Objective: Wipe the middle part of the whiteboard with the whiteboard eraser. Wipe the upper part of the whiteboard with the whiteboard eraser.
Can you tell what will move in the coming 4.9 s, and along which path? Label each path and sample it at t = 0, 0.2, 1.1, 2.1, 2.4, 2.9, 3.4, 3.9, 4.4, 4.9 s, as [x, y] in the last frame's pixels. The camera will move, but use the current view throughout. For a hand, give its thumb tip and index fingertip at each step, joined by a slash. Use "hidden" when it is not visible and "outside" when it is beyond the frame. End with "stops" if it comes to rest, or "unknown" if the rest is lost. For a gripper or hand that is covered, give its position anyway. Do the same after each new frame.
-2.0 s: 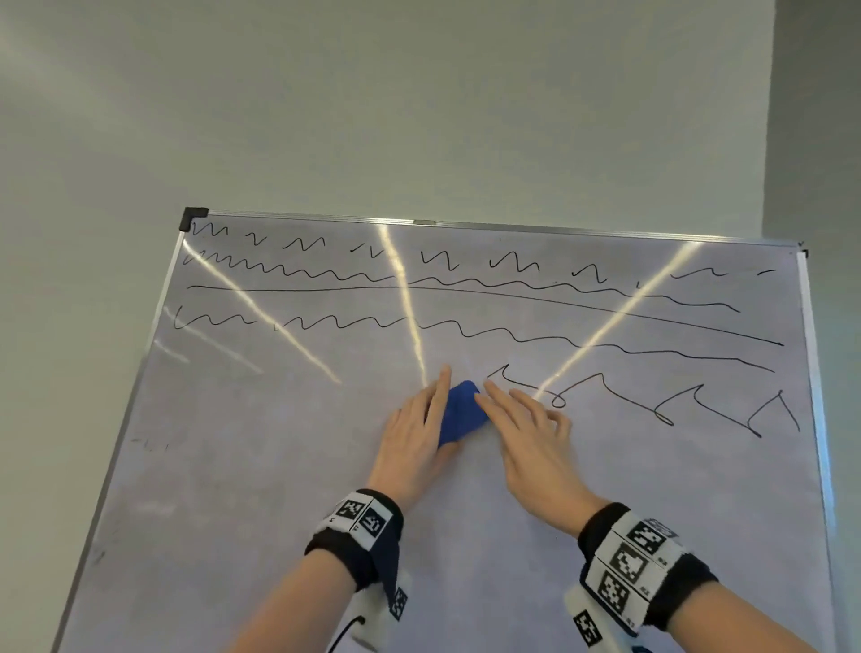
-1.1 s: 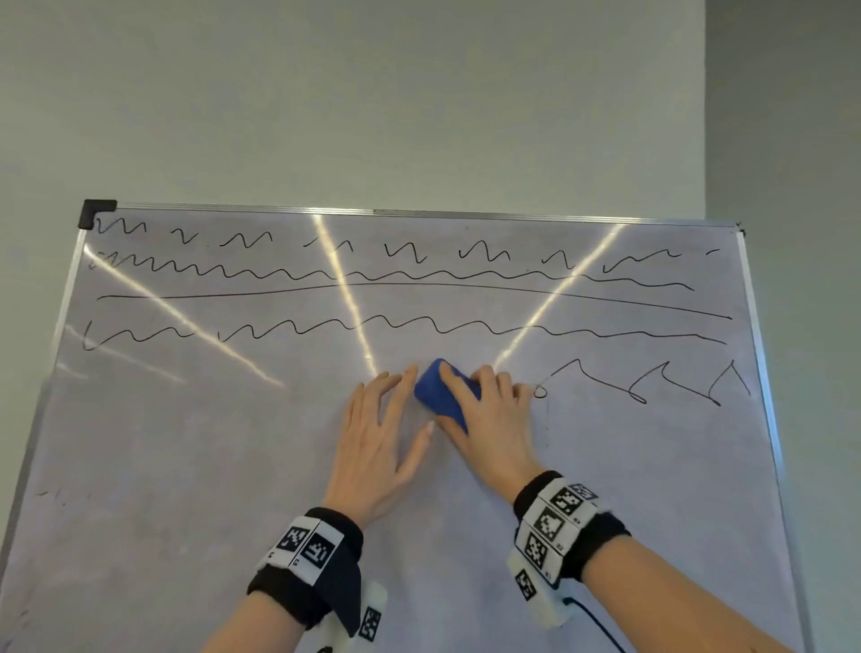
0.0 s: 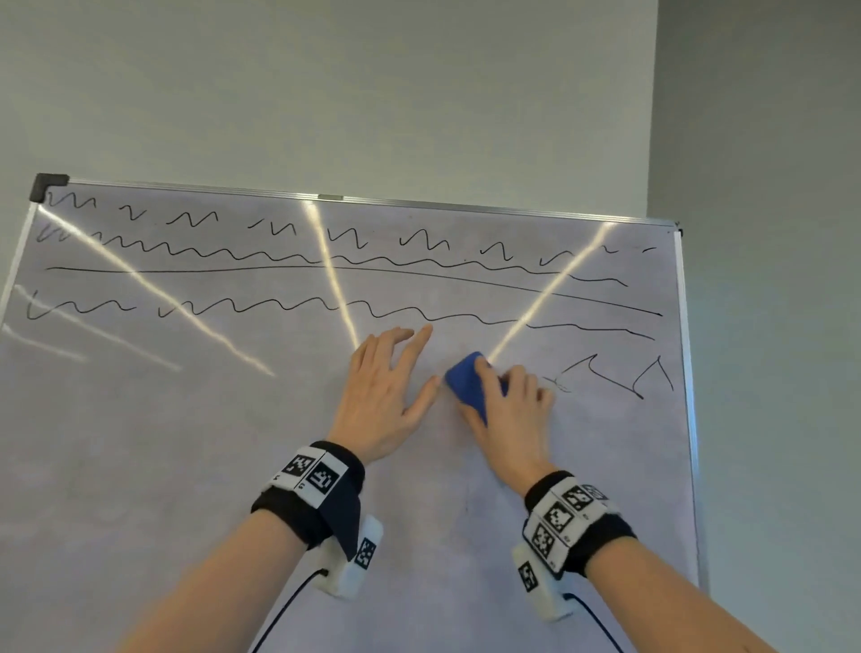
blue whiteboard eraser: [478, 385] [522, 387] [577, 378] [659, 378] [658, 416] [601, 415] [584, 360] [540, 355] [494, 349] [451, 347]
left hand: [434, 376]/[424, 329] [471, 382]/[460, 335] [508, 397]/[496, 351] [550, 395]/[537, 351] [551, 401]/[539, 357] [552, 397]/[540, 352] [529, 396]/[517, 353] [469, 397]/[460, 355] [421, 368]/[417, 329] [374, 353]/[374, 312]
right hand: [469, 406]/[488, 363] [515, 409]/[532, 366] [567, 395]/[593, 359] [641, 385]/[677, 364] [638, 429]/[675, 402] [593, 444]/[610, 398] [580, 377]/[598, 337] [534, 376]/[553, 336] [483, 374]/[504, 334] [439, 369]/[463, 331]

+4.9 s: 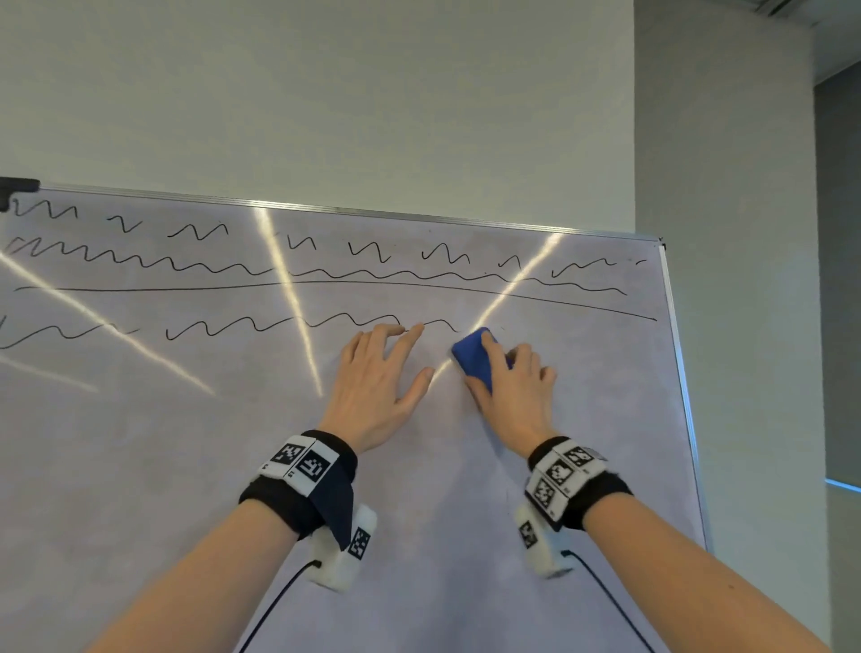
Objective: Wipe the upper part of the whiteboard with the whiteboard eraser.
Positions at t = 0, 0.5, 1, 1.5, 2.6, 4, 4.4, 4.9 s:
blue whiteboard eraser: [480, 358] [435, 358] [381, 356] [333, 341] [415, 367] [307, 330] [125, 329] [71, 334]
left hand: [426, 368]/[416, 327] [381, 370]/[374, 329] [312, 376]/[311, 335] [268, 381]/[268, 342] [392, 383]/[404, 337] [297, 358]/[301, 311] [148, 351]/[115, 310] [88, 354]/[68, 313]
right hand: [471, 379]/[490, 342] [422, 381]/[443, 342] [372, 381]/[389, 337] [323, 369]/[339, 324] [405, 385]/[413, 343] [317, 329]/[337, 290] [261, 336]/[281, 296] [194, 324]/[211, 281]

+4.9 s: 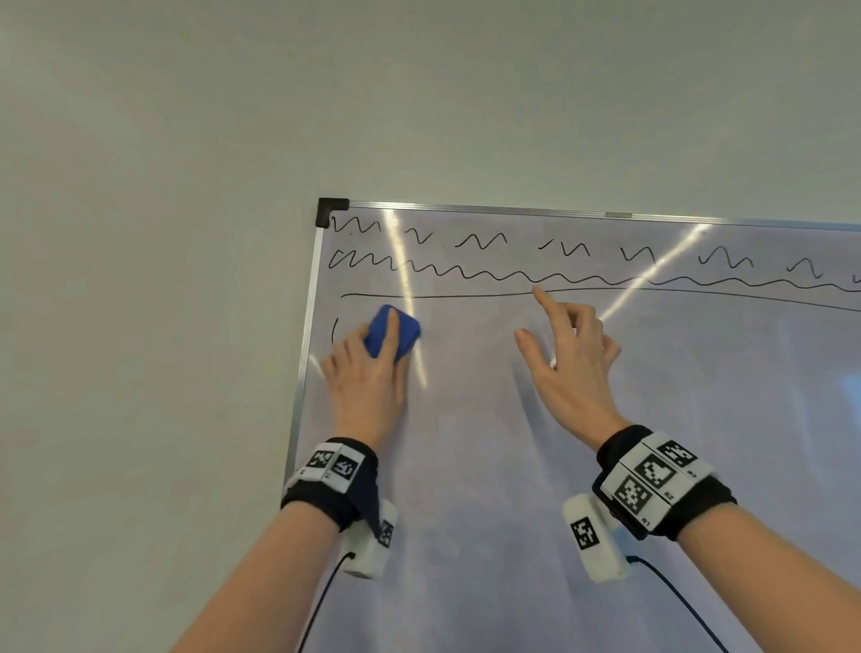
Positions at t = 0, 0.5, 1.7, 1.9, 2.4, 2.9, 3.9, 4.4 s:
blue whiteboard eraser: [390, 335] [390, 332] [357, 304] [355, 296] [453, 304] [574, 297] [553, 319] [512, 309]
left hand: [403, 354]/[388, 316] [400, 355]/[387, 315] [372, 335]/[354, 291] [376, 307]/[342, 275] [472, 327]/[446, 286] [591, 322]/[562, 281] [558, 356]/[549, 309] [535, 323]/[498, 289]
right hand: [526, 330]/[538, 289] [465, 335]/[475, 291] [520, 328]/[527, 282] [567, 328]/[572, 282] [638, 331]/[645, 286] [775, 346]/[771, 299] [757, 354]/[761, 311] [788, 354]/[789, 313]

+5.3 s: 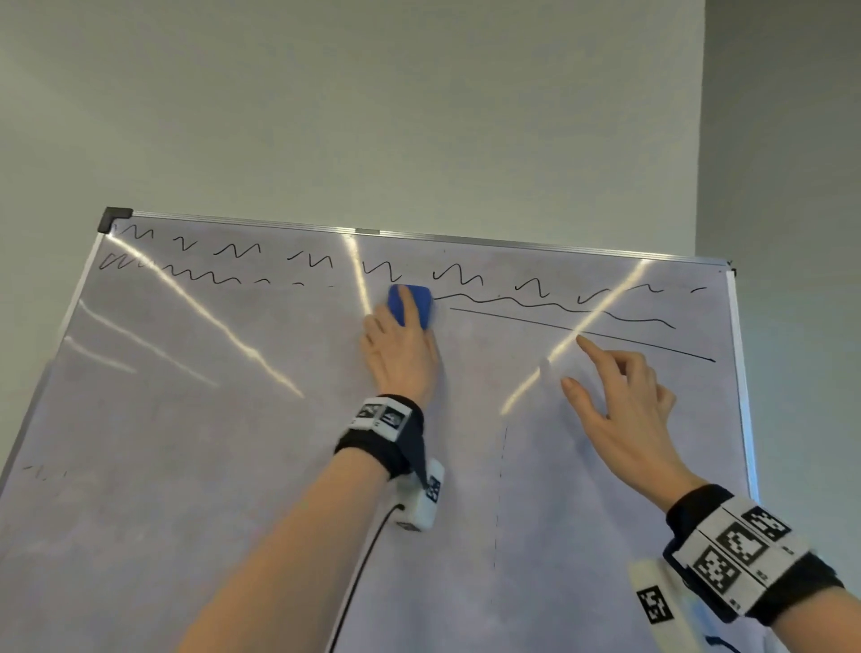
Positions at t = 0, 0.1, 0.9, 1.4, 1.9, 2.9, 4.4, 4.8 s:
blue whiteboard eraser: [409, 310] [452, 320] [454, 340] [585, 337] [601, 346] [701, 355] [593, 290] [672, 325]
left hand: [425, 336]/[398, 295] [464, 350]/[441, 302] [378, 329]/[386, 292] [422, 350]/[428, 319] [497, 351]/[491, 319] [555, 358]/[544, 325] [514, 337]/[506, 307] [481, 341]/[474, 315]
right hand: [571, 380]/[578, 339] [567, 380]/[574, 338] [439, 336]/[451, 308] [572, 366]/[574, 334] [594, 375]/[593, 341] [683, 370]/[695, 341] [590, 310]/[587, 280] [657, 338]/[667, 308]

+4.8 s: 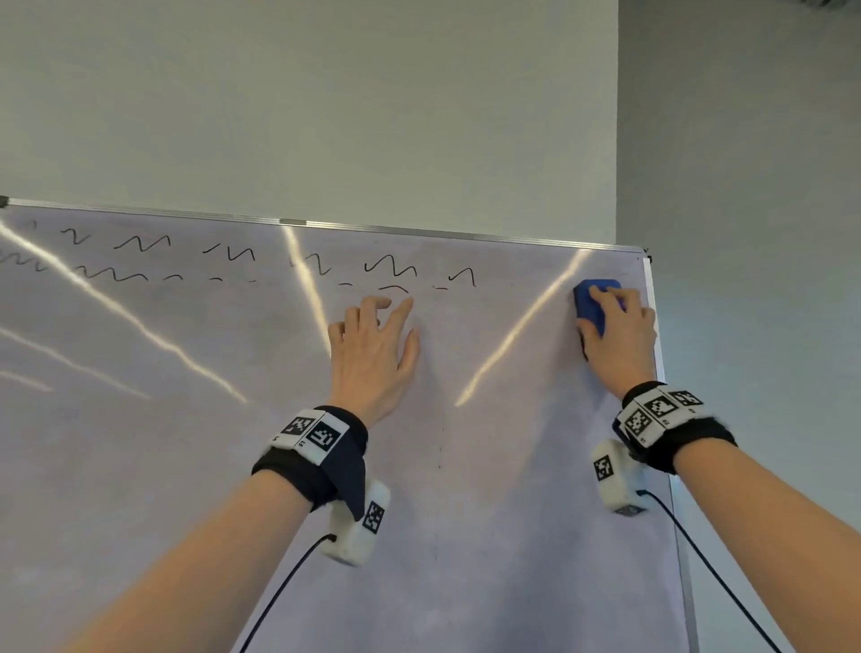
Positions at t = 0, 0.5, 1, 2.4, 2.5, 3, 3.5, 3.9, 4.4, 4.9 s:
blue whiteboard eraser: [599, 308] [448, 290] [430, 284] [436, 262] [401, 263] [398, 263] [348, 253] [353, 260] [313, 287] [337, 319]
left hand: [414, 331]/[408, 306] [338, 321]/[341, 294] [349, 325]/[355, 300] [379, 318]/[375, 289] [347, 314]/[346, 285] [244, 313]/[252, 286] [174, 317]/[186, 291] [153, 325]/[166, 300] [192, 332]/[198, 306] [309, 344]/[334, 298]
right hand: [585, 322]/[594, 292] [445, 314]/[442, 281] [426, 307]/[426, 272] [433, 284]/[432, 249] [402, 290]/[397, 251] [392, 283]/[395, 250] [344, 277]/[346, 242] [350, 285]/[355, 250] [316, 320]/[307, 287] [341, 344]/[346, 287]

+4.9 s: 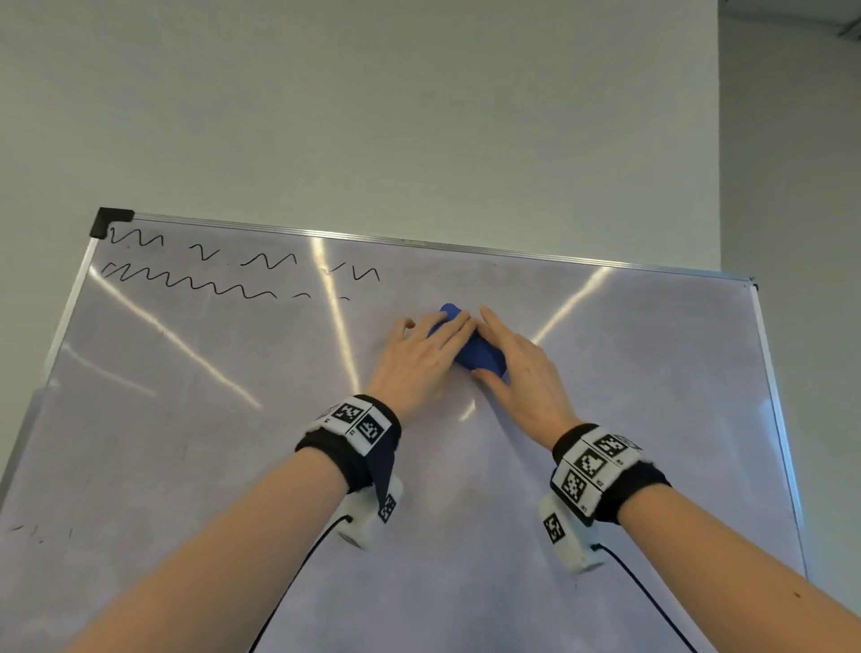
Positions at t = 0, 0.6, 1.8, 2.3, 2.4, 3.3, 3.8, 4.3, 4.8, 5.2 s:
blue whiteboard eraser: [470, 342] [478, 333] [333, 312] [361, 328] [308, 306] [169, 287] [108, 305] [120, 245] stops
left hand: [436, 365]/[465, 321] [460, 352]/[469, 317] [337, 341]/[321, 302] [351, 360]/[350, 314] [309, 341]/[305, 298] [182, 324]/[166, 277] [124, 327]/[96, 290] [134, 264]/[105, 225] stops
right hand: [475, 367]/[483, 310] [565, 304]/[604, 255] [439, 327]/[456, 274] [403, 345]/[423, 292] [382, 337]/[405, 285] [236, 284]/[264, 232] [215, 307]/[237, 254] [234, 313]/[256, 261] [225, 292]/[247, 241] [220, 281]/[244, 230]

